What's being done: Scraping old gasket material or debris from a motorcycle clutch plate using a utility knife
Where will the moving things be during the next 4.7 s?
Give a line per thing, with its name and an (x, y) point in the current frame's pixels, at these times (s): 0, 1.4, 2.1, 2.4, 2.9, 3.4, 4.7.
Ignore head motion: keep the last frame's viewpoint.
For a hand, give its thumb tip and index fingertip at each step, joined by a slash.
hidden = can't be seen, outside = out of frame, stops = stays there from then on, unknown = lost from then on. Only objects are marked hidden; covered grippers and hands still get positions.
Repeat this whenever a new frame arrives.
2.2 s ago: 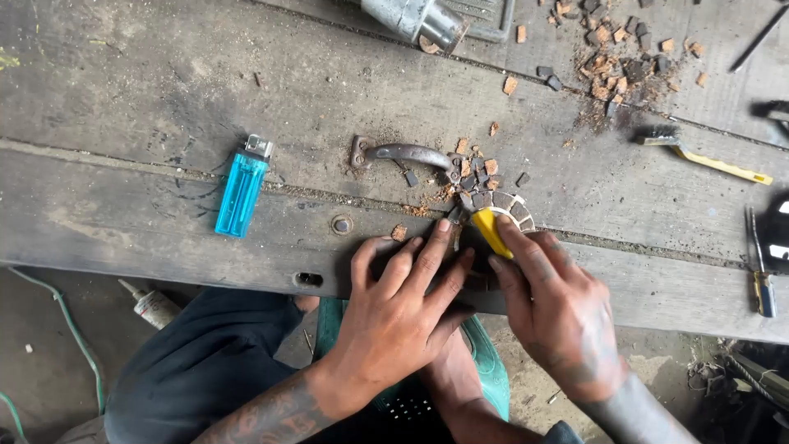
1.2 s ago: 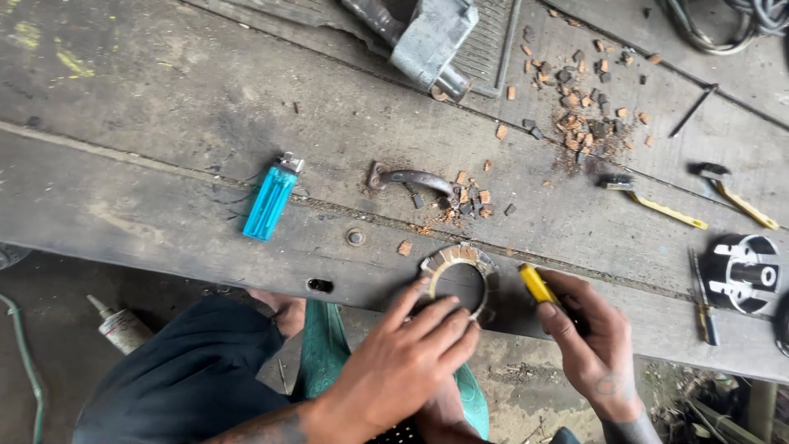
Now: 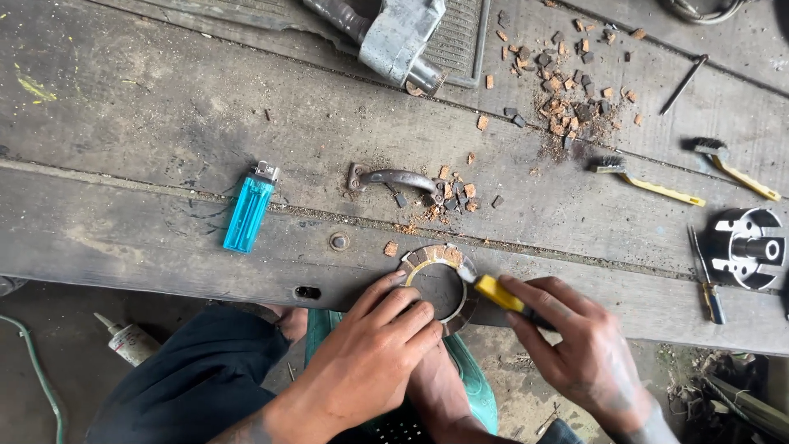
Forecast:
yellow and black utility knife: (513, 303) (490, 314) (486, 307) (486, 306) (486, 304) (489, 304) (481, 301)
left hand: (409, 346)/(427, 336) (434, 346)/(467, 280) (456, 325)/(464, 273) (454, 328)/(464, 273) (451, 328)/(464, 269) (449, 333)/(465, 273) (448, 331)/(456, 271)
right hand: (511, 319)/(501, 278) (505, 345)/(490, 297) (506, 331)/(489, 293) (504, 334)/(490, 290) (502, 333)/(490, 287) (503, 335)/(493, 289) (500, 332)/(484, 284)

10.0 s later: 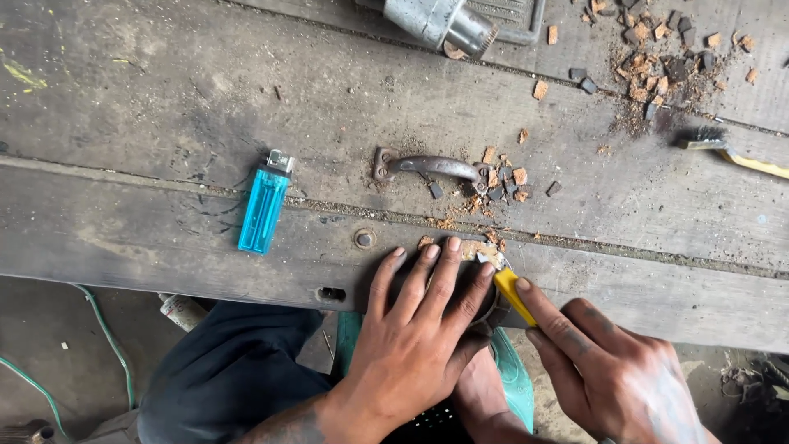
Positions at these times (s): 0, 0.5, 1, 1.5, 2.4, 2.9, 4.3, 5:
yellow and black utility knife: (520, 302) (519, 297) (530, 302) (534, 301) (544, 321) (546, 315) (595, 309) (576, 284)
left hand: (488, 335)/(490, 266) (484, 334)/(488, 265) (489, 339)/(498, 269) (494, 335)/(506, 270) (491, 332)/(485, 256) (492, 331)/(485, 256) (496, 362)/(484, 283) (473, 361)/(457, 336)
right hand: (543, 338)/(524, 284) (538, 331)/(522, 281) (552, 338)/(536, 282) (553, 333)/(538, 280) (563, 348)/(546, 304) (568, 344)/(547, 297) (610, 345)/(607, 288) (581, 319)/(577, 257)

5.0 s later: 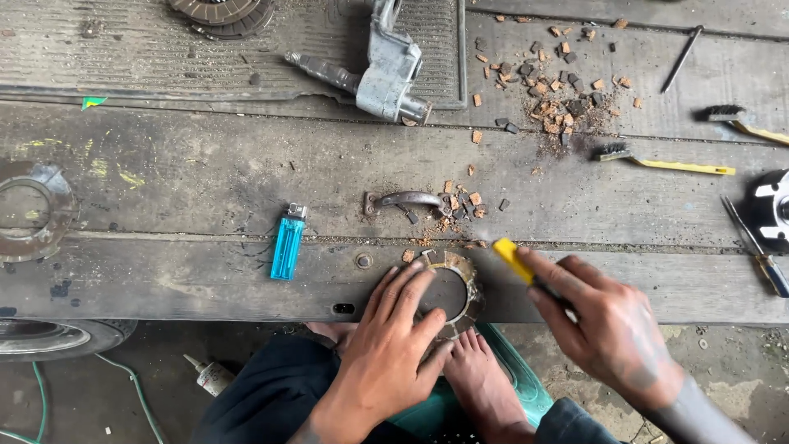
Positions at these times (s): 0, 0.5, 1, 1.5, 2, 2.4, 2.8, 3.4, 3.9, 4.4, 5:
yellow and black utility knife: (525, 269) (496, 300) (490, 293) (487, 288) (496, 294) (492, 295) (492, 296) (492, 294) (492, 289) (488, 288) (485, 293)
left hand: (452, 339)/(440, 323) (462, 337)/(463, 275) (459, 324)/(458, 266) (463, 325)/(455, 261) (457, 330)/(465, 271) (455, 331)/(464, 275) (455, 331)/(463, 272) (461, 327)/(463, 269) (461, 325)/(461, 264) (459, 324)/(458, 263) (455, 323)/(453, 267)
right hand: (535, 296)/(522, 248) (515, 333)/(493, 287) (510, 328)/(488, 280) (506, 322)/(487, 272) (519, 318)/(494, 281) (518, 318)/(492, 280) (519, 321)/(494, 280) (510, 319)/(491, 279) (509, 313)/(491, 274) (507, 316)/(489, 274) (505, 321)/(485, 278)

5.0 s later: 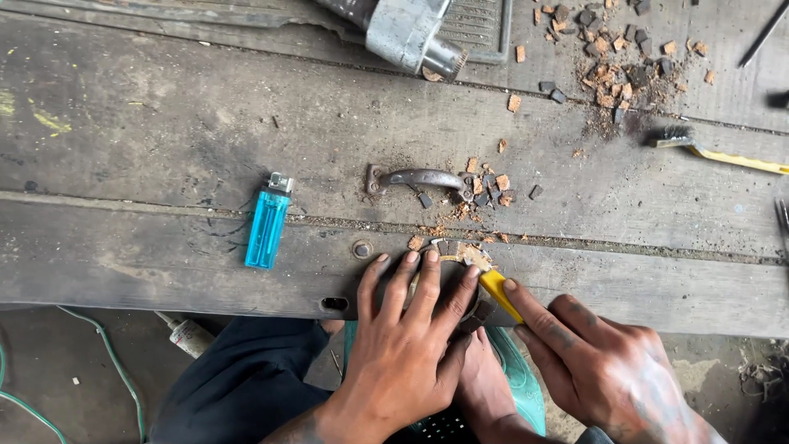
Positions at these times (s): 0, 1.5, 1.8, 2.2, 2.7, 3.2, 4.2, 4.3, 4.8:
yellow and black utility knife: (507, 301) (501, 293) (496, 286) (504, 288) stops
left hand: (471, 336)/(474, 271) (474, 337)/(470, 261) (473, 337)/(469, 258) (472, 340)/(479, 272) (470, 327)/(457, 267) (468, 335)/(467, 258) (471, 330)/(467, 273) (467, 329)/(461, 274) (471, 330)/(466, 259)
right hand: (527, 335)/(509, 285) (517, 322)/(501, 273) (512, 320)/(500, 270) (519, 321)/(505, 269) (521, 319)/(502, 275) (515, 320)/(499, 271) (522, 323)/(506, 274) (523, 322)/(509, 272) (519, 322)/(502, 271)

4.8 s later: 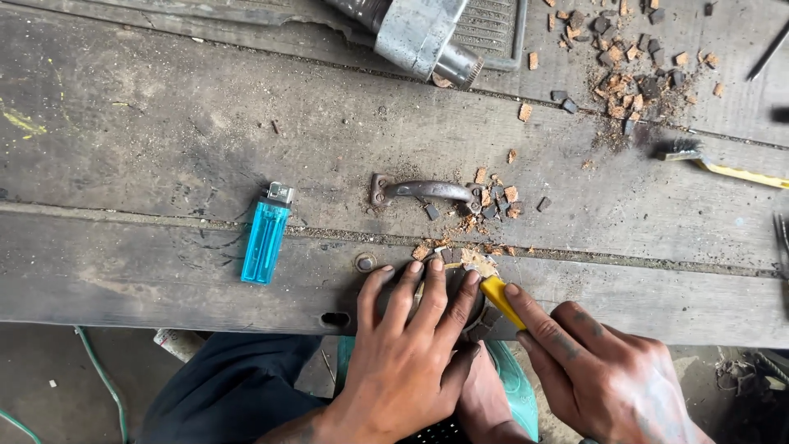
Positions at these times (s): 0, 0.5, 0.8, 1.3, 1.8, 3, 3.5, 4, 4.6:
yellow and black utility knife: (508, 308) (507, 300) (505, 290) (516, 308) (557, 298) (507, 318) (499, 312) (505, 296) (500, 314)
left hand: (478, 348)/(475, 275) (476, 349)/(475, 268) (477, 348)/(472, 265) (474, 352)/(471, 293) (466, 367)/(464, 299) (471, 365)/(471, 289) (470, 357)/(469, 282) (476, 366)/(481, 278) (467, 358)/(463, 284)
right hand: (527, 339)/(512, 288) (529, 334)/(510, 281) (520, 322)/(506, 268) (533, 343)/(520, 285) (571, 335)/(566, 270) (526, 357)/(515, 297) (512, 351)/(510, 294) (508, 335)/(513, 277) (515, 351)/(509, 296)

